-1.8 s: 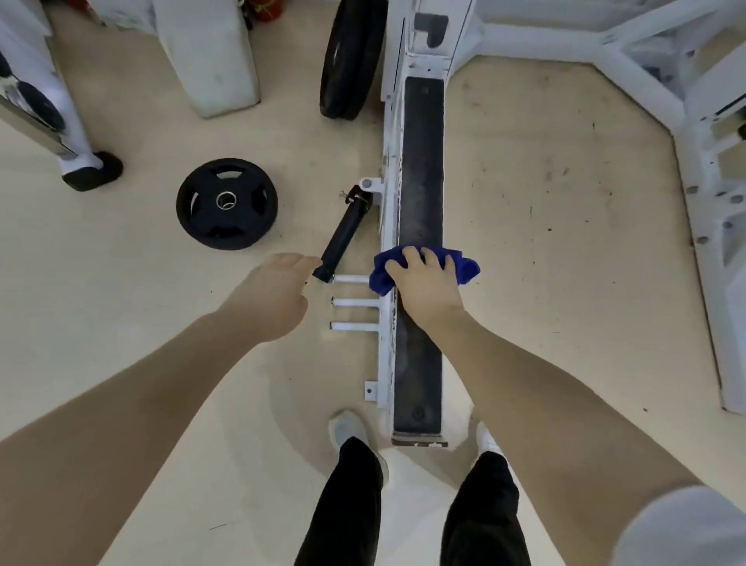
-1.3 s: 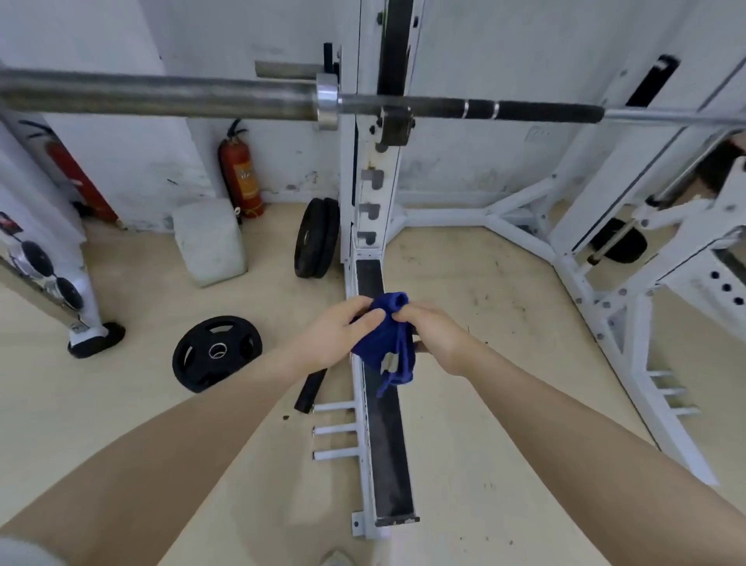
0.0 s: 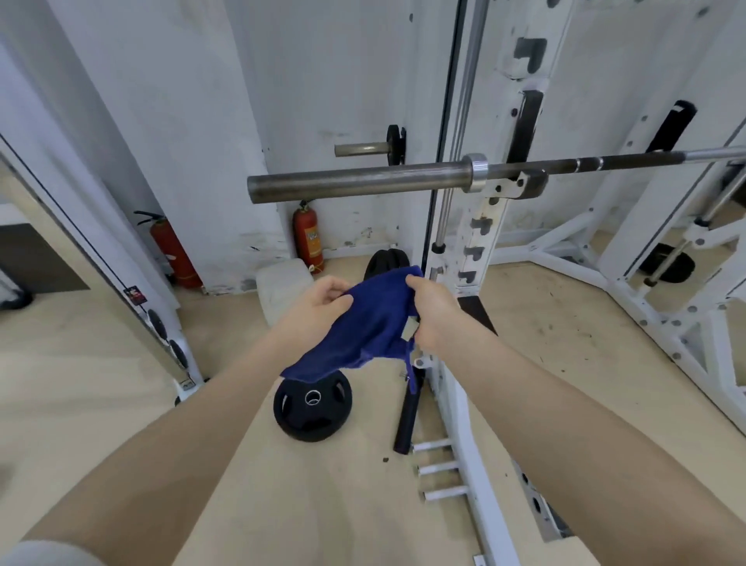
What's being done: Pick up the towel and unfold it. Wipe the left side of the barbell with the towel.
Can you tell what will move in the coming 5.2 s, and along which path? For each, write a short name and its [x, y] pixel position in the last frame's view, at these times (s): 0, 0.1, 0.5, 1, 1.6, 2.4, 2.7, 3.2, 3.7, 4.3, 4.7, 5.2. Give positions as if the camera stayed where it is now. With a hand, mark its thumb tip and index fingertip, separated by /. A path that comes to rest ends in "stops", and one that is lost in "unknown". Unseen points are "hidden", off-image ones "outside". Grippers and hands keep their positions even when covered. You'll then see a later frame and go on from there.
blue towel: [364, 323] [335, 313] [316, 217] [250, 169] [266, 189] [302, 183] [291, 196] [319, 209] [453, 173] [418, 184] [385, 181] [308, 203]
left hand: [349, 295]/[356, 296] [314, 284]/[323, 275] [247, 200]/[259, 197] [254, 191]/[256, 178] [258, 196]/[259, 178] [260, 191]/[262, 180] [256, 183]/[258, 176] [285, 158]/[290, 149] [366, 184]/[362, 162] [360, 198]/[357, 176] [367, 182]/[364, 162] [279, 158]/[276, 164]
right hand: [402, 277]/[401, 288] [379, 257]/[379, 267] [348, 157]/[344, 161] [267, 125]/[256, 134] [299, 159]/[309, 171] [294, 160]/[303, 172] [310, 155]/[322, 168] [314, 170]/[320, 174] [426, 165]/[429, 167] [420, 153]/[424, 171] [391, 160]/[393, 171] [278, 165]/[286, 174]

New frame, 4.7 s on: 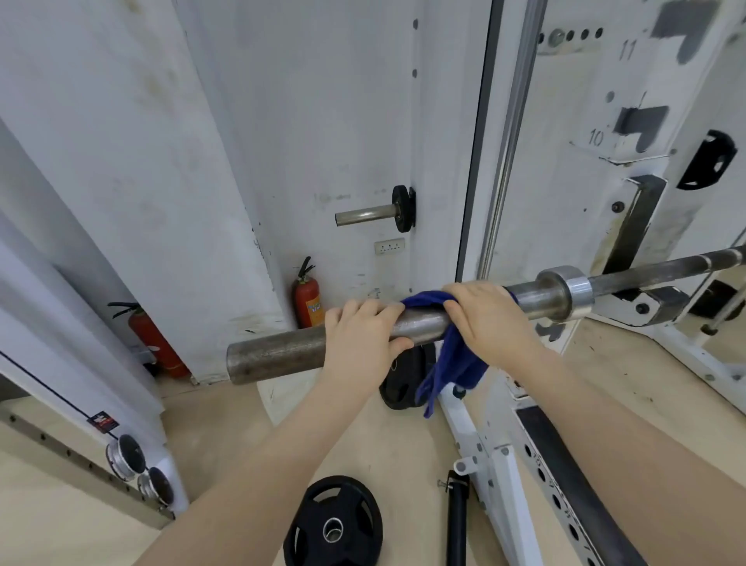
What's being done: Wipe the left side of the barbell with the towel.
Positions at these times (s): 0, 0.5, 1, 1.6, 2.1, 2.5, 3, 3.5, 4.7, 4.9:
blue towel: [452, 348] [342, 408] [323, 388] [269, 400] [316, 439] [254, 326] [257, 413] [311, 390] [308, 400] [264, 392]
left hand: [412, 331]/[402, 295] [274, 323]/[270, 319] [241, 371]/[236, 334] [243, 365]/[231, 336] [239, 357]/[246, 334] [248, 376]/[254, 341] [249, 376]/[253, 343] [250, 371]/[253, 338] [245, 353]/[253, 328] [245, 354]/[240, 327]
right hand: [449, 297]/[443, 299] [274, 325]/[287, 327] [245, 321]/[261, 323] [255, 316]/[268, 332] [345, 378]/[340, 383] [291, 362]/[261, 351] [308, 356]/[292, 339] [340, 355]/[328, 350] [304, 298]/[319, 318] [248, 334]/[271, 337]

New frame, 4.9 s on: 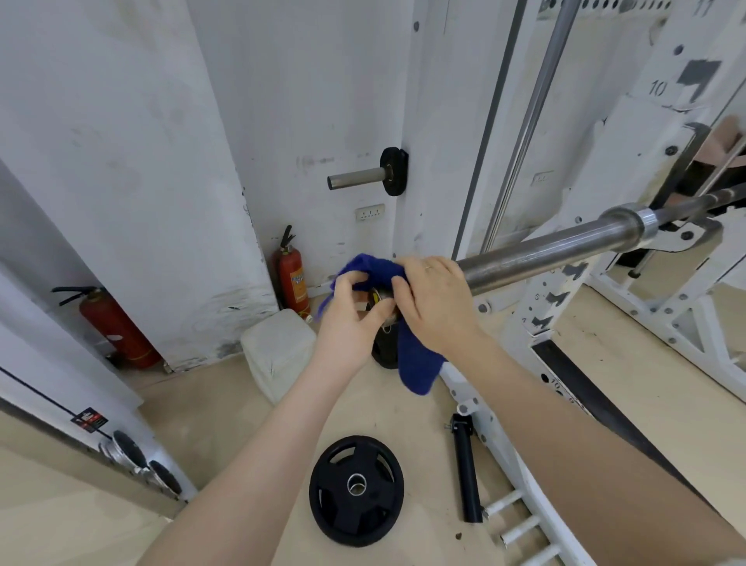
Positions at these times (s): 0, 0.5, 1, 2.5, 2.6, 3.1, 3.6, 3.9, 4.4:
blue towel: [410, 333] [479, 343] [534, 318] [561, 294] [577, 274] [582, 277] [542, 284] [570, 269] [508, 313]
left hand: [393, 296]/[374, 271] [392, 295]/[387, 278] [448, 291]/[438, 266] [512, 278]/[476, 255] [522, 276]/[491, 244] [511, 290]/[512, 256] [511, 291]/[508, 259] [493, 268]/[493, 236] [385, 290]/[362, 257]
right hand: [396, 275]/[398, 281] [433, 250]/[438, 267] [507, 230]/[499, 249] [559, 247]/[542, 233] [599, 226]/[580, 220] [611, 222]/[599, 219] [566, 221]/[562, 233] [503, 242]/[498, 253] [463, 233]/[466, 245]

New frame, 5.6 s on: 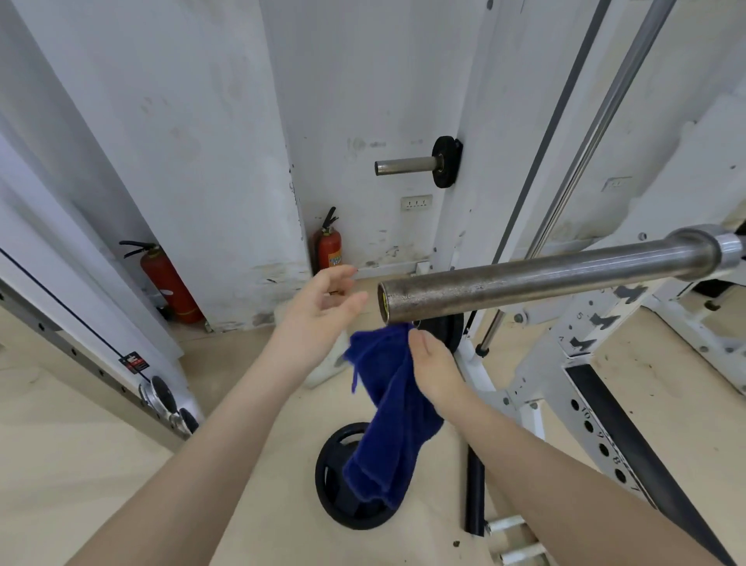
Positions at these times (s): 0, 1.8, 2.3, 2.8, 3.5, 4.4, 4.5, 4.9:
blue towel: [390, 408] hidden hidden [596, 320] [635, 343] [555, 324] [582, 308] [655, 304]
left hand: [362, 291]/[360, 267] [496, 292]/[495, 262] [543, 304]/[519, 268] [503, 321]/[513, 269] [517, 286]/[523, 241] [538, 268]/[545, 193] [574, 263]/[577, 200] [626, 290]/[596, 244]

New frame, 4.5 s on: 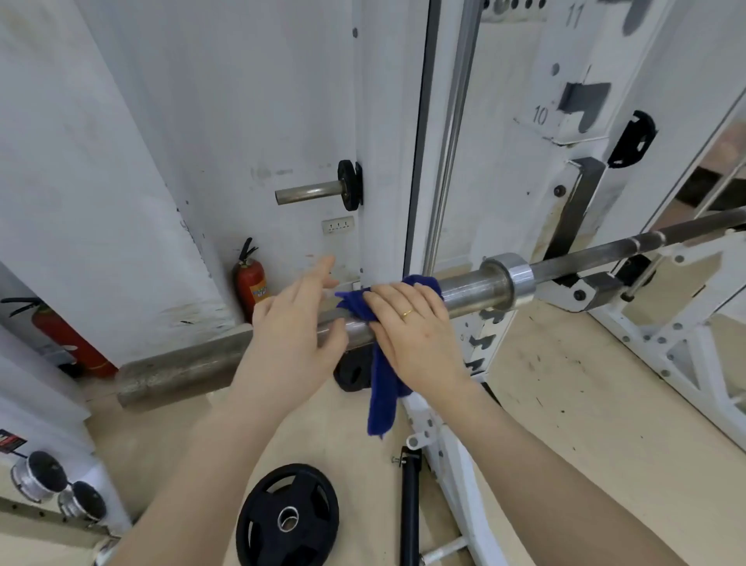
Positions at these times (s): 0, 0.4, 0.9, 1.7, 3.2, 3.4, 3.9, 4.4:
blue towel: [385, 356] [466, 340] [298, 360] [572, 250] [501, 294] [499, 302] [496, 316] [500, 295]
left hand: [341, 318]/[334, 251] [369, 351]/[351, 299] [239, 417]/[215, 370] [448, 323]/[436, 263] [444, 310]/[429, 273] [435, 294]/[433, 255] [425, 312]/[436, 293] [426, 310]/[429, 282]
right hand: [377, 316]/[373, 295] [465, 284]/[456, 273] [274, 354]/[269, 337] [559, 266]/[545, 237] [492, 312]/[499, 269] [489, 289]/[487, 261] [451, 248]/[475, 266] [490, 311]/[498, 271]

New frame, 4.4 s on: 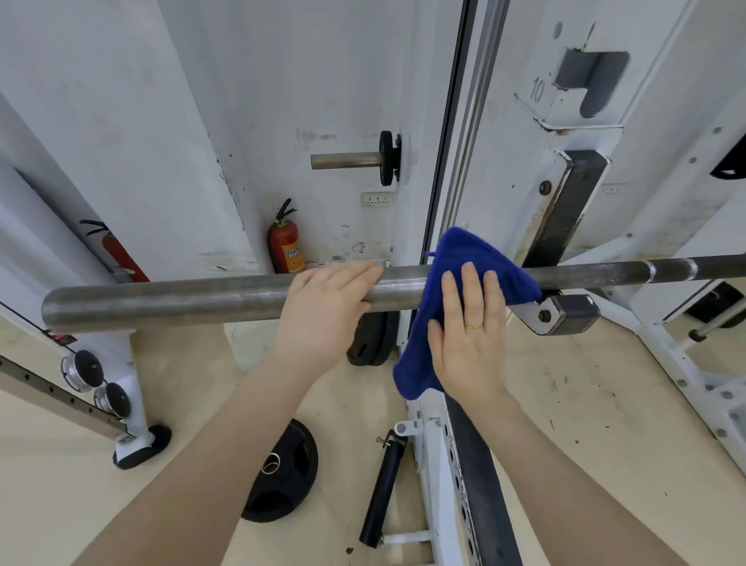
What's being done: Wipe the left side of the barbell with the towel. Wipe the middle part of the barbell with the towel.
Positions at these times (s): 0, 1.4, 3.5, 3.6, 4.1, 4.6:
blue towel: [452, 298] [506, 350] [557, 314] [552, 286] [590, 300] [644, 312]
left hand: [359, 297]/[373, 268] [401, 354]/[415, 297] [474, 297]/[468, 237] [471, 297]/[464, 243] [484, 299]/[477, 236] [624, 265]/[614, 248]
right hand: [439, 312]/[454, 271] [604, 312]/[587, 296] [508, 291]/[496, 290] [494, 291]/[476, 279] [566, 263]/[560, 274] [690, 236]/[679, 245]

